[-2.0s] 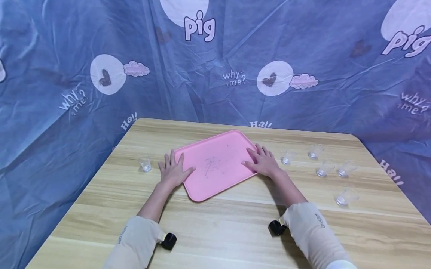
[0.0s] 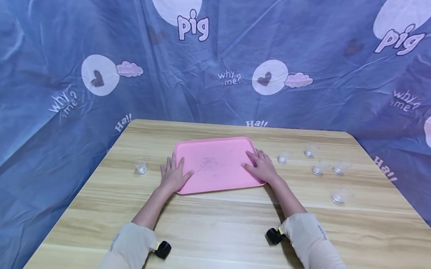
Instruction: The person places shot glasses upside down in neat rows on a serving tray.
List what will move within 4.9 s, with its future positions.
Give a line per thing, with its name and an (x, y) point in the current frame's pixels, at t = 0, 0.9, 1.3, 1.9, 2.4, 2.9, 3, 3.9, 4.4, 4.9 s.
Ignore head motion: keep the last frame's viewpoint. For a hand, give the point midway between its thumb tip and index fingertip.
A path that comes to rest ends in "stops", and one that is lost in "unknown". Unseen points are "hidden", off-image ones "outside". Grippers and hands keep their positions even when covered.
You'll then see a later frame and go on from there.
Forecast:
left hand: (190, 166) (191, 162) (192, 163) (192, 164) (192, 164) (190, 158) (187, 154) (144, 166) (145, 170) (145, 169)
right hand: (250, 158) (252, 164) (253, 166) (253, 167) (263, 161) (266, 165) stops

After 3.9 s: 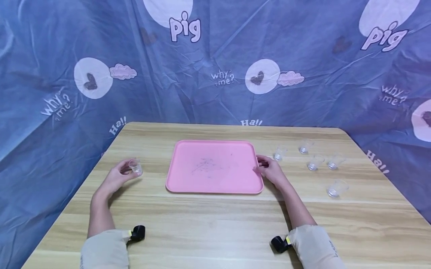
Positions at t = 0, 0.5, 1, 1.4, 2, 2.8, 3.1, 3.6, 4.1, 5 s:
clear shot glass: (136, 167) (137, 169) (136, 169) (141, 164) (159, 160) (172, 156) (179, 153) stops
left hand: (139, 167) (140, 171) (140, 171) (145, 167) (161, 164) (174, 158) (177, 153) (178, 149) stops

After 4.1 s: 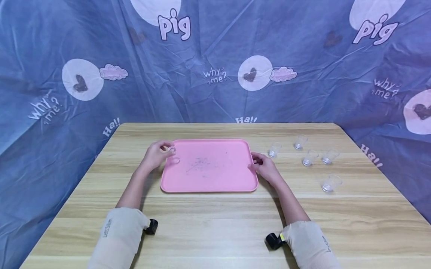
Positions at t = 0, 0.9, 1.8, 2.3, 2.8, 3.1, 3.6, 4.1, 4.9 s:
clear shot glass: (273, 150) (273, 150) (273, 150) (273, 150) (273, 150) (275, 149) (274, 149) (274, 149) (257, 147)
left hand: (175, 149) (174, 148) (170, 160) stops
right hand: (256, 161) (255, 160) (256, 160) (256, 160) (279, 145) (282, 146) (278, 152) (279, 154) (261, 149)

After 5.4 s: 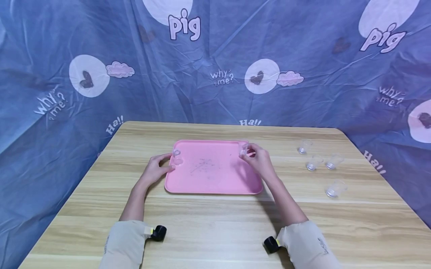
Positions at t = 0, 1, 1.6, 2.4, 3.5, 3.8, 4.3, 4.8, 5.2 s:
clear shot glass: (244, 149) (209, 149) (202, 153) (191, 156) stops
right hand: (247, 153) (213, 152) (209, 149) (191, 151) (189, 149) (201, 145) (243, 141) (296, 151) (332, 163)

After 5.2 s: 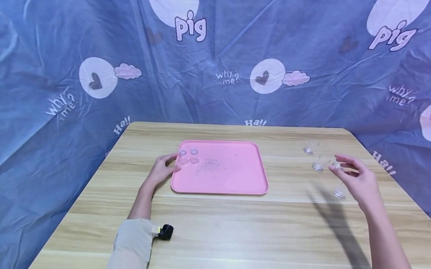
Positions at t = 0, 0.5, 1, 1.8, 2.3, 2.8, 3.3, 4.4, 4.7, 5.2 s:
clear shot glass: (341, 191) (341, 191) (342, 190) (342, 190) (343, 191) (338, 187) (324, 178) (287, 160) (276, 156) (260, 153)
right hand: (339, 163) (352, 178) (348, 184) (348, 194) (347, 194) (341, 190) (329, 181) (290, 163) (279, 159) (263, 155)

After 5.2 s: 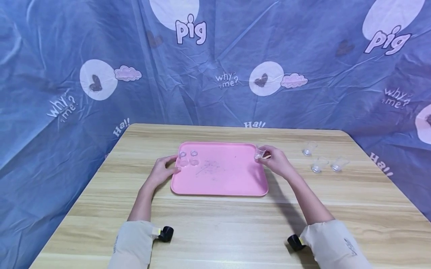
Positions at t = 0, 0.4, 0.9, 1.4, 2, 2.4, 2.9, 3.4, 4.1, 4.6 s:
clear shot glass: (260, 154) (248, 150) (232, 150) (223, 151) (217, 152) (217, 154) (210, 155) (207, 157) stops
right hand: (262, 156) (250, 153) (234, 153) (226, 155) (224, 155) (222, 150) (210, 152) (207, 154) (207, 153) (228, 146)

